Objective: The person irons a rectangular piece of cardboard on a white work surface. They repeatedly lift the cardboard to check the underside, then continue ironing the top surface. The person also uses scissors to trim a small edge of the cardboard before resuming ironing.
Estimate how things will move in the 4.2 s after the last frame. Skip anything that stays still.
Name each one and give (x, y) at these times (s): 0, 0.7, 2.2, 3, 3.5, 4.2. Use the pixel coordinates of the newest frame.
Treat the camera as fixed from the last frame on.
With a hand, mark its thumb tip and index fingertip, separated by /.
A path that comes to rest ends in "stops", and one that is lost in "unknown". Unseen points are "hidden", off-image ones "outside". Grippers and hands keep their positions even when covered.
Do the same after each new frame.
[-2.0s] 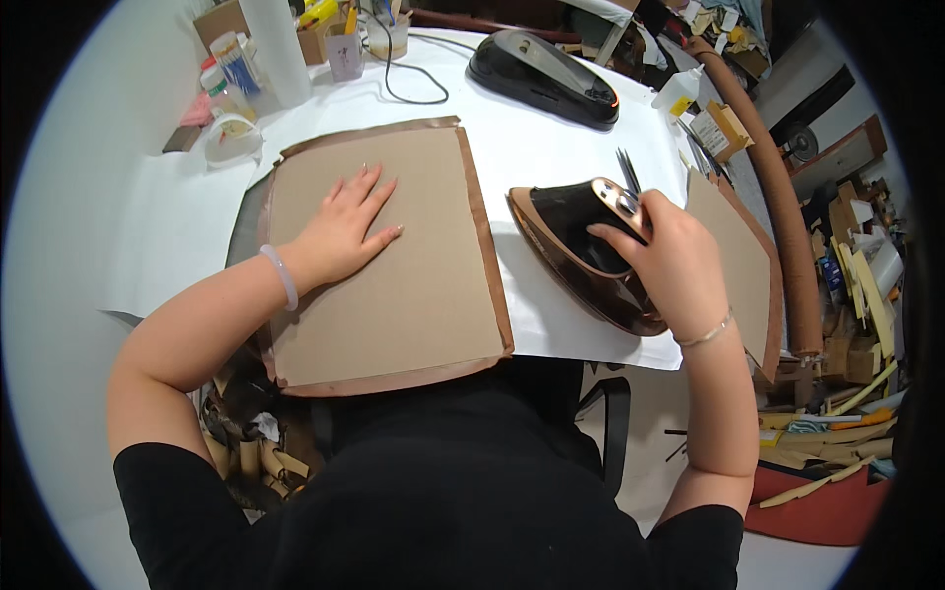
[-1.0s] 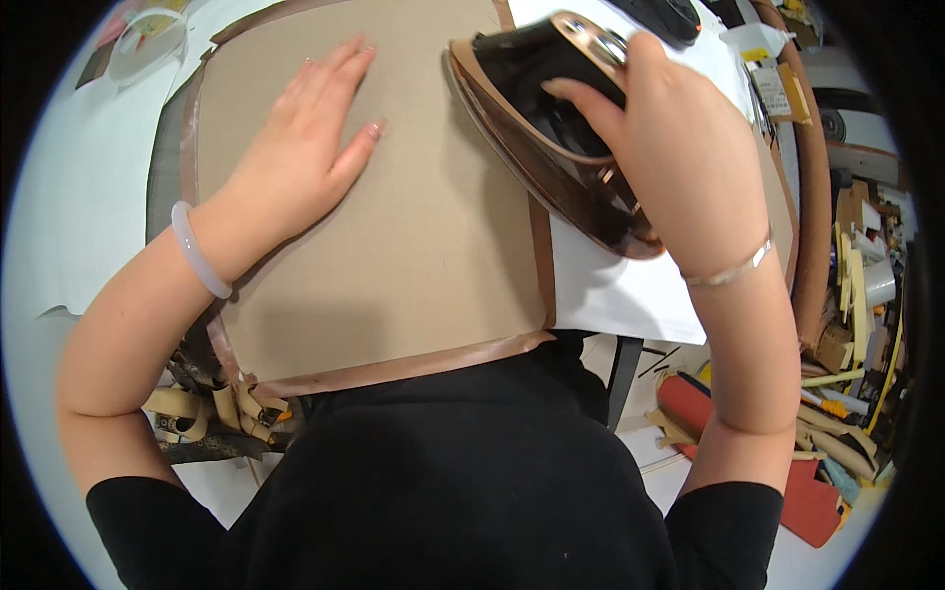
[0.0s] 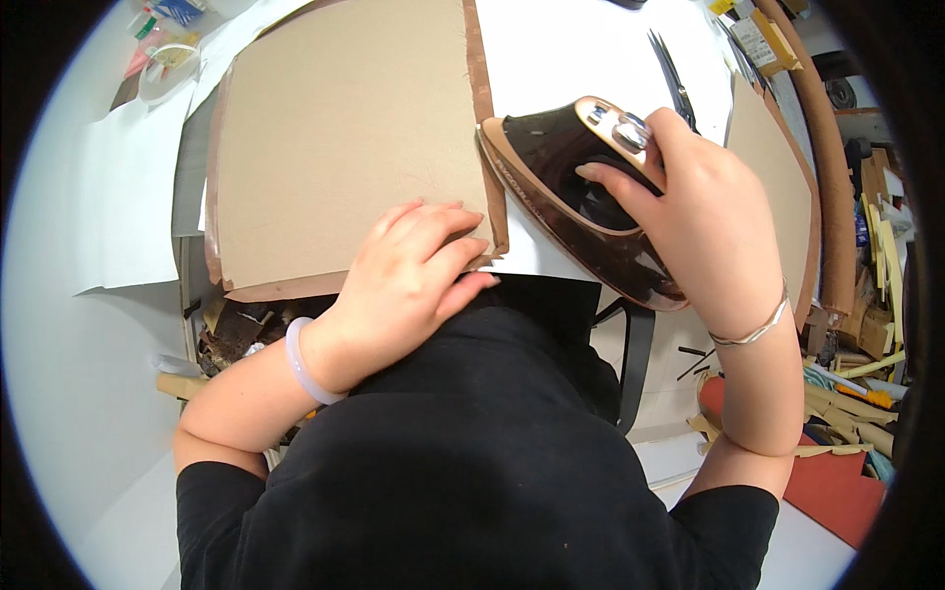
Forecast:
cardboard panel covered with brown fabric: (354, 147) (360, 168) (349, 139) (133, 21) (361, 111) (370, 126)
black and copper cordless iron: (583, 195) (524, 190) (548, 136) (816, 169) (791, 194) (505, 159)
left hand: (477, 278)/(478, 246) (465, 279)/(479, 260) (412, 277)/(415, 197) unknown
right hand: (608, 169)/(666, 163) (537, 157)/(606, 153) (558, 99)/(635, 94) (850, 208)/(862, 231) (819, 233)/(846, 250) (550, 182)/(584, 137)

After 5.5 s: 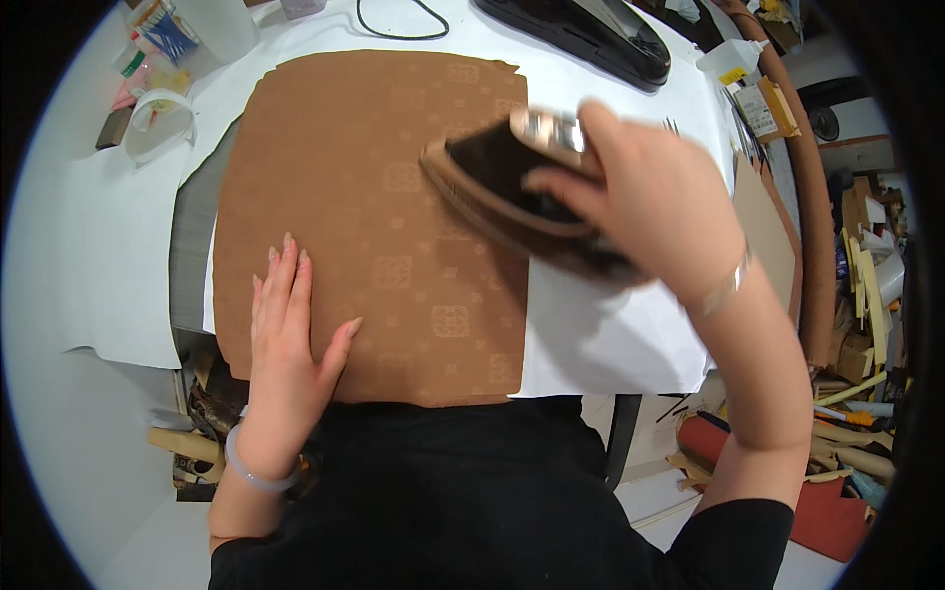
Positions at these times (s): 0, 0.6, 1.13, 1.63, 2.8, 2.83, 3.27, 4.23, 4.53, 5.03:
cardboard panel covered with brown fabric: (376, 224) (376, 224) (376, 224) (376, 224) (374, 228) (378, 225) (382, 265) outside (243, 28) (213, 32)
black and copper cordless iron: (532, 189) (509, 311) (667, 69) (642, 17) (572, 10) (580, 2) stops
left hand: (344, 323)/(306, 255) (332, 322)/(307, 252) (479, 245)/(512, 211) (468, 270)/(519, 253) (313, 381)/(326, 346) (313, 380)/(325, 348) (281, 400)/(290, 388) (123, 299)/(99, 242) (162, 276)/(154, 214) (242, 241)/(207, 184)
right hand: (544, 177)/(599, 144) (565, 350)/(600, 314) (752, 74)/(761, 65) outside outside (621, 34)/(621, 10) (532, 250)/(504, 246) (761, 145)/(688, 98) (577, 150)/(540, 97) outside

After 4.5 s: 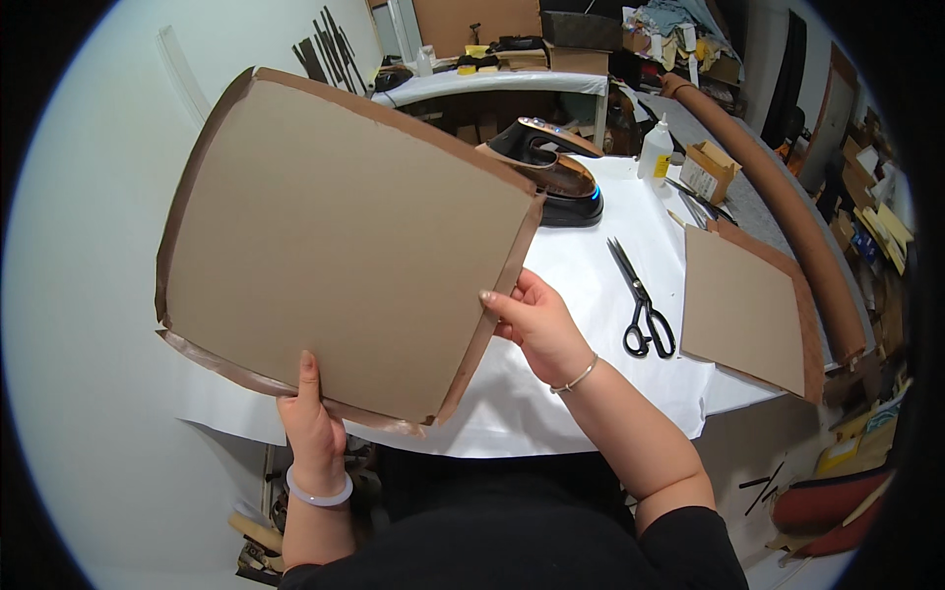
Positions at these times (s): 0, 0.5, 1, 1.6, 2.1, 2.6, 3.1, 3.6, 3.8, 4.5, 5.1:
cardboard panel covered with brown fabric: (337, 248) (317, 242) (282, 268) (394, 232) (413, 264) (349, 284) (312, 298) (414, 258) (442, 276) (353, 286) (335, 251)
black and copper cordless iron: (543, 159) (543, 159) (567, 157) (679, 320) (644, 375) (599, 359) (572, 339) (578, 375) (590, 406) (600, 338) (578, 327)
left hand: (308, 355)/(302, 332) (347, 353)/(328, 326) (298, 355)/(279, 338) (319, 357)/(319, 312) (364, 378)/(363, 339) (365, 413)/(342, 383) (376, 403)/(367, 383) (343, 382)/(345, 346) (372, 393)/(369, 355) (361, 449)/(344, 414) (337, 410)/(317, 372)
right hand: (488, 289)/(480, 269) (514, 166)/(522, 146) (551, 137)/(559, 119) (637, 284)/(600, 278) (601, 356)/(560, 342) (628, 349)/(575, 330) (618, 348)/(574, 346) (614, 330)/(567, 319) (613, 334)/(562, 322) (627, 339)/(587, 320) (626, 334)/(580, 318)

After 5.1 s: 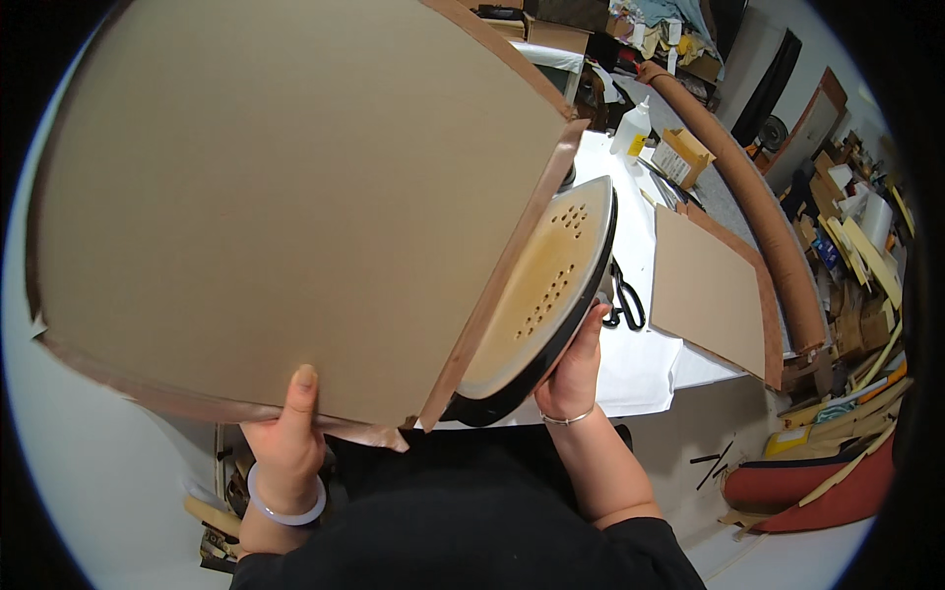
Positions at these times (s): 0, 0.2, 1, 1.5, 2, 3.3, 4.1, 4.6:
cardboard panel covered with brown fabric: (295, 199) (358, 204) (329, 222) (320, 235) (306, 218) (288, 258) (374, 236) (289, 244)
black and copper cordless iron: (543, 295) (559, 312) (571, 313) (570, 307) (562, 295) (546, 301) (563, 296) (545, 292)
left hand: (298, 381)/(274, 336) (290, 371)/(283, 323) (290, 408)/(259, 364) (310, 442)/(277, 397) (320, 377)/(299, 340) (358, 401)/(354, 363) (309, 313)/(328, 279) (320, 340)/(310, 301)
right hand: (610, 302)/(558, 283) (615, 301)/(560, 277) (623, 304)/(578, 278) (623, 303)/(579, 275) (630, 307)/(589, 285) (586, 367)/(619, 312) (604, 376)/(631, 315) (584, 361)/(624, 308)

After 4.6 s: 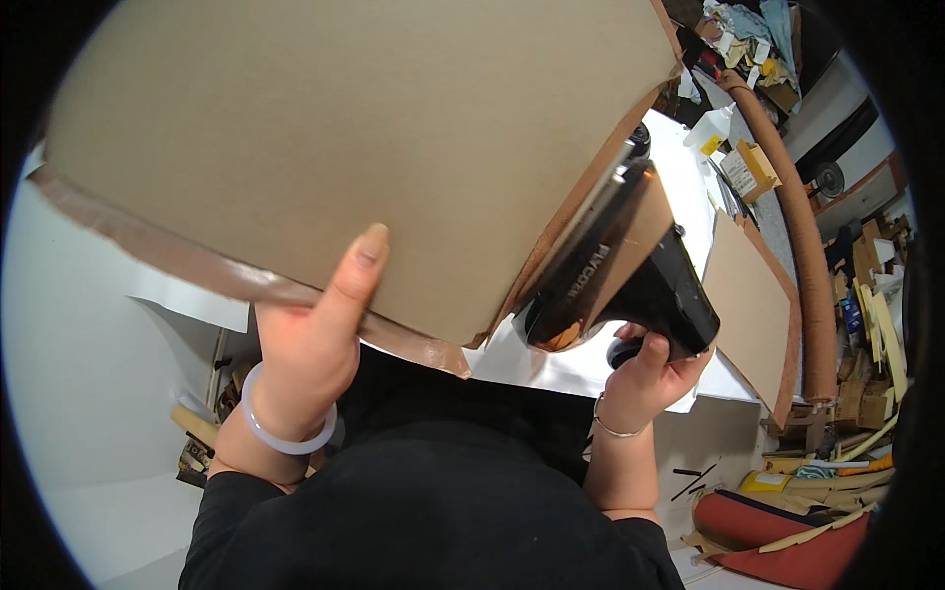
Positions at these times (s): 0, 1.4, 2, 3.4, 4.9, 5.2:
cardboard panel covered with brown fabric: (362, 133) (368, 118) (312, 127) (402, 84) (406, 268) (414, 269)
black and copper cordless iron: (617, 258) (634, 258) (603, 245) (701, 259) (647, 295) (639, 328)
left hand: (375, 252)/(371, 204) (384, 252)/(373, 193) (453, 290)/(457, 265) (320, 275)/(315, 219) (366, 323)/(369, 312) (363, 298)/(353, 319)
right hand: (644, 340)/(688, 298) (674, 326)/(687, 288) (640, 314)/(682, 282) (742, 310)/(710, 302) (681, 303)/(710, 273) (664, 316)/(686, 291)

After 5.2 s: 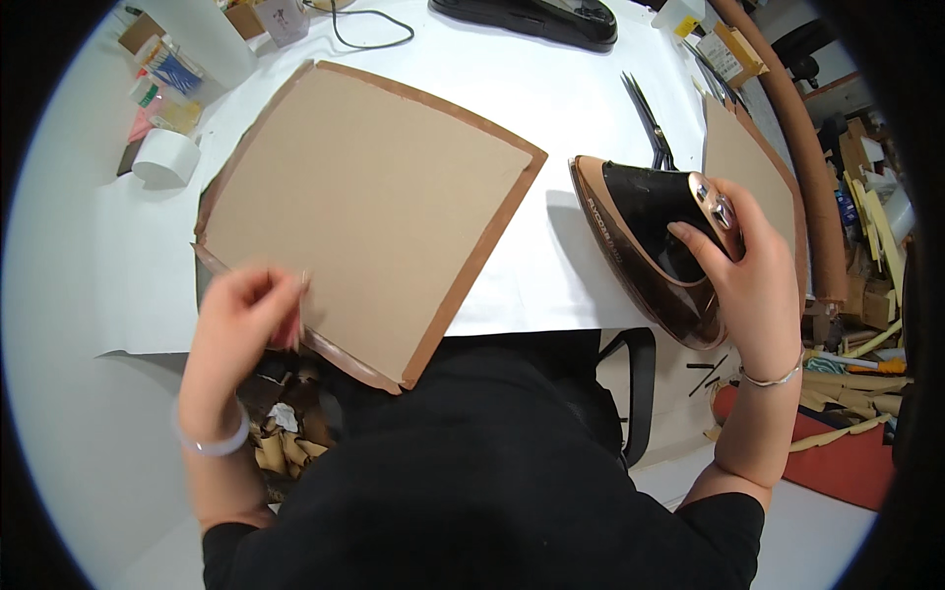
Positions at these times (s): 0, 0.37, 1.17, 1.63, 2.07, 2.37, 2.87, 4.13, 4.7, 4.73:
black and copper cordless iron: (653, 243) (642, 253) (627, 241) (615, 233) (606, 199) (617, 214) (601, 215) (540, 198) (617, 172) (627, 177)
left hand: (307, 275)/(306, 301) (528, 164)/(512, 158) (526, 162)/(509, 163) (517, 147)/(510, 145) (481, 160)/(487, 134) (475, 179)/(478, 131) (478, 172)/(481, 126) (419, 126)/(425, 83) (430, 206)/(442, 156) (430, 217)/(441, 166)
right hand: (681, 228)/(703, 196) (666, 231)/(689, 199) (654, 224)/(669, 187) (638, 210)/(658, 181) (621, 154)/(655, 148) (639, 154)/(655, 126) (616, 155)/(629, 123) (559, 128)/(585, 117) (631, 97)/(644, 64) (644, 101)/(657, 70)

